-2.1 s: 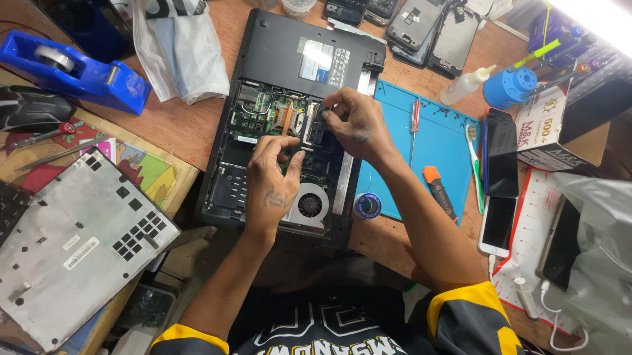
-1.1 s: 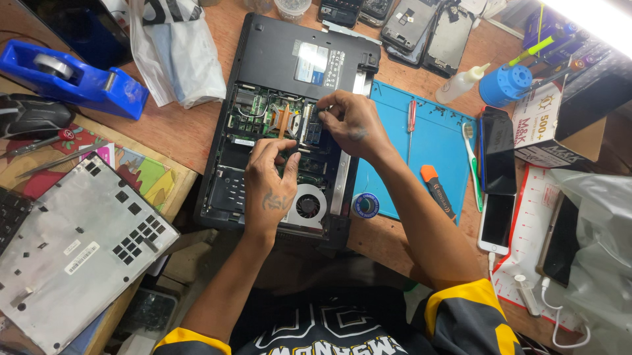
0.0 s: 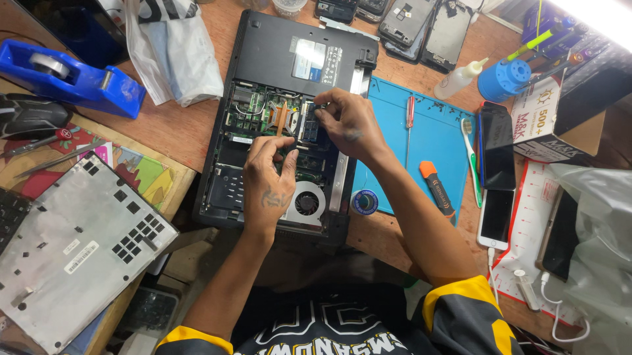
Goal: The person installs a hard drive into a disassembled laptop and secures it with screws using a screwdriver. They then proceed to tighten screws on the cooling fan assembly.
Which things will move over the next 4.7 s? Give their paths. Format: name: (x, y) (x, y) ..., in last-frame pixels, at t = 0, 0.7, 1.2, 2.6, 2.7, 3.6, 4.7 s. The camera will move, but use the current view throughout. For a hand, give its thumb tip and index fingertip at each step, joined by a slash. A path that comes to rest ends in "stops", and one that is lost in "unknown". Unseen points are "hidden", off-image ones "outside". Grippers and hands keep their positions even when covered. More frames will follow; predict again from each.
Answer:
red-handled screwdriver: (409, 127) (409, 127) (409, 127) (409, 127) (409, 127) (411, 134) (427, 126)
left hand: (298, 152)/(292, 141) (297, 153)/(289, 134) (296, 154)/(288, 129) (260, 167)/(263, 150) (254, 177)/(257, 161) (210, 193)/(210, 184) (234, 232)/(232, 227)
right hand: (319, 112)/(319, 102) (317, 125)/(318, 104) (324, 128)/(319, 107) (369, 169)/(367, 151) (371, 177)/(367, 161) (410, 170)/(416, 152) (418, 155)/(416, 154)

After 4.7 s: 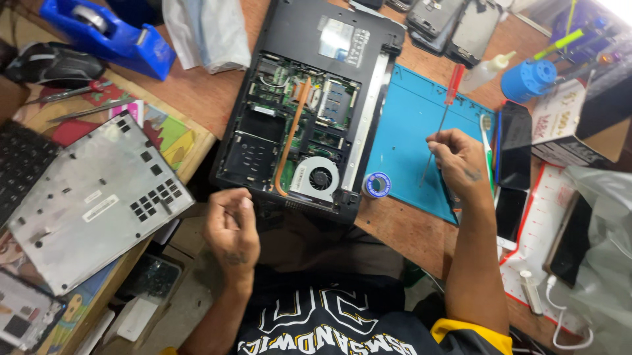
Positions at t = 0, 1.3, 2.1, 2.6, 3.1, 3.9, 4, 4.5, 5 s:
red-handled screwdriver: (443, 116) (401, 131) (402, 133) (407, 132) (405, 124) (408, 134) (406, 134) (402, 123) (402, 123)
black laptop keyboard: (20, 166) (20, 166) (20, 166) outside (12, 159) stops
left hand: (246, 200)/(244, 195) outside outside outside outside (122, 198)/(113, 208) (129, 198)/(118, 206) (253, 99)/(231, 80) (249, 71)/(233, 87)
right hand: (431, 144)/(429, 144) (397, 150)/(404, 143) (399, 152)/(405, 145) (403, 153)/(410, 145) (404, 149)/(409, 140) (406, 156)/(410, 144) (405, 154)/(411, 143) (373, 149)/(389, 127) (367, 133)/(382, 108)

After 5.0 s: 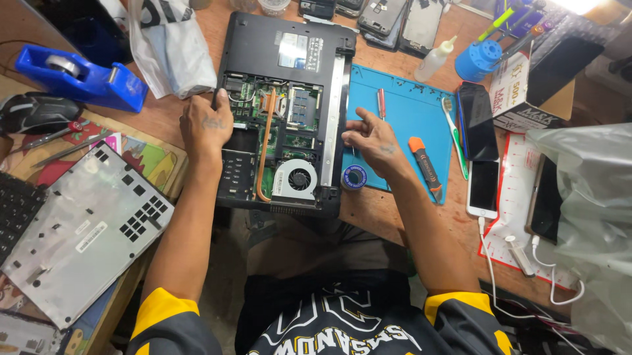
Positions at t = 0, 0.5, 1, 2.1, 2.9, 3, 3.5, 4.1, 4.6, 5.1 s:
black laptop with open underside: (281, 114) (270, 104) (236, 128) (254, 142) (255, 133) stops
hard drive in silver caddy: (326, 21) (326, 21) (326, 21) (326, 21) (304, 23) (304, 24) (285, 44) (139, 206) (167, 246) (176, 239)
left hand: (222, 91)/(210, 108) (196, 101)/(188, 123) (161, 128)/(158, 147) (199, 160)/(187, 167) (201, 176)/(186, 162) (201, 179)/(185, 164) (184, 183)/(178, 163) (227, 192)/(228, 186) (223, 197)/(234, 197) (238, 242)/(219, 222)
right hand: (345, 134)/(356, 108) (338, 128)/(333, 101) (305, 135)/(296, 114) (312, 111)/(313, 108) (324, 45)/(329, 10) (322, 29)/(328, 15) (333, 53)/(339, 31) (269, 185)/(266, 157) (287, 226)/(283, 224) (280, 230)/(276, 226)

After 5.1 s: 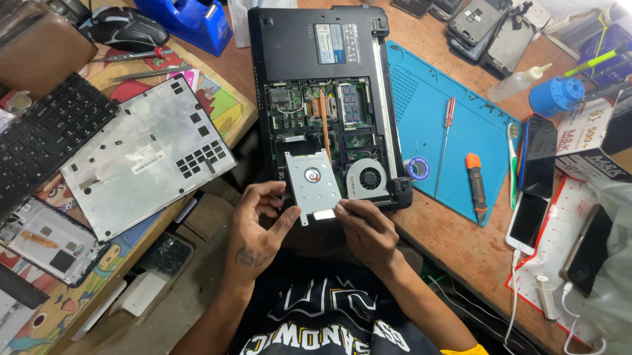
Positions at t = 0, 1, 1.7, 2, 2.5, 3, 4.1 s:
hard drive in silver caddy: (313, 184) (308, 180) (306, 173) (304, 171) (302, 172) (303, 174) (307, 184)
black phone frame part: (411, 6) (411, 6) (411, 6) outside outside (416, 7) (416, 7)
left hand: (301, 211)/(284, 187) (303, 224)/(294, 204) (295, 219)/(289, 202) (296, 217)/(288, 200) (293, 221)/(285, 203) (295, 221)/(287, 202) (297, 225)/(292, 205)
right hand: (340, 211)/(341, 206) (330, 210)/(329, 205) (421, 32)/(440, 26) (417, 1)/outside outside (410, 9)/outside (323, 226)/(325, 204)

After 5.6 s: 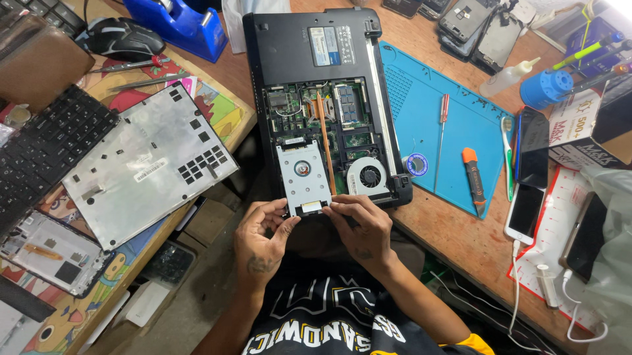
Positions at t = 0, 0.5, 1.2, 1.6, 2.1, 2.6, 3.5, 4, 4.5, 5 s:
red-handled screwdriver: (441, 136) (441, 136) (441, 136) (441, 136) (441, 136) (441, 136) (441, 136) (441, 136) (453, 133) (548, 116)
left hand: (297, 218)/(288, 204) (296, 215)/(290, 199) (296, 216)/(291, 201) (295, 214)/(292, 200) (297, 213)/(291, 201) (297, 214)/(291, 202) (297, 209)/(272, 183) (295, 209)/(282, 186) (288, 204)/(292, 192) (286, 204)/(293, 196)
right hand: (326, 210)/(333, 204) (326, 209)/(335, 205) (326, 209)/(336, 205) (327, 208)/(336, 205) (328, 206)/(336, 203) (327, 205)/(335, 202) (333, 201)/(325, 190) (344, 203)/(341, 192) (447, 145)/(457, 131) (528, 128)/(527, 122)

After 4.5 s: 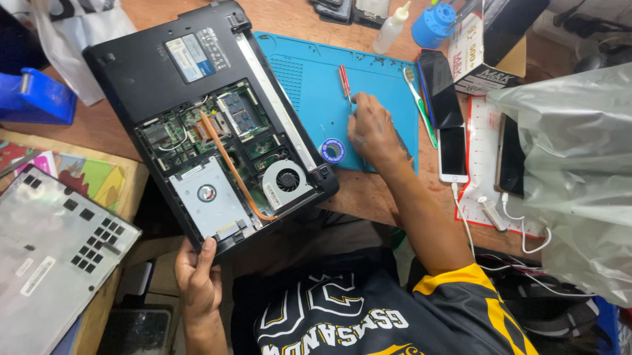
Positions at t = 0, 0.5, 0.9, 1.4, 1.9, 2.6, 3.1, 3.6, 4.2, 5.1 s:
black laptop with open underside: (210, 128) (207, 128) (202, 126) (206, 124) (203, 126) (189, 131) stops
red-handled screwdriver: (351, 102) (424, 61) (443, 50) (368, 25) (366, 23) (300, 105) (264, 120) (264, 118) stops
left hand: (209, 240)/(211, 224) (207, 241)/(214, 226) (202, 240)/(204, 220) (202, 241)/(201, 217) (189, 250)/(175, 227) (174, 226)/(150, 213) (185, 231)/(160, 217) stops
right hand: (350, 115)/(355, 97) (412, 77)/(409, 71) (422, 53)/(422, 50) (351, 26)/(357, 22) (347, 25)/(352, 20) (270, 118)/(275, 109) (241, 133)/(243, 125) (242, 130)/(242, 123) (243, 127)/(244, 119) (246, 128)/(245, 119)

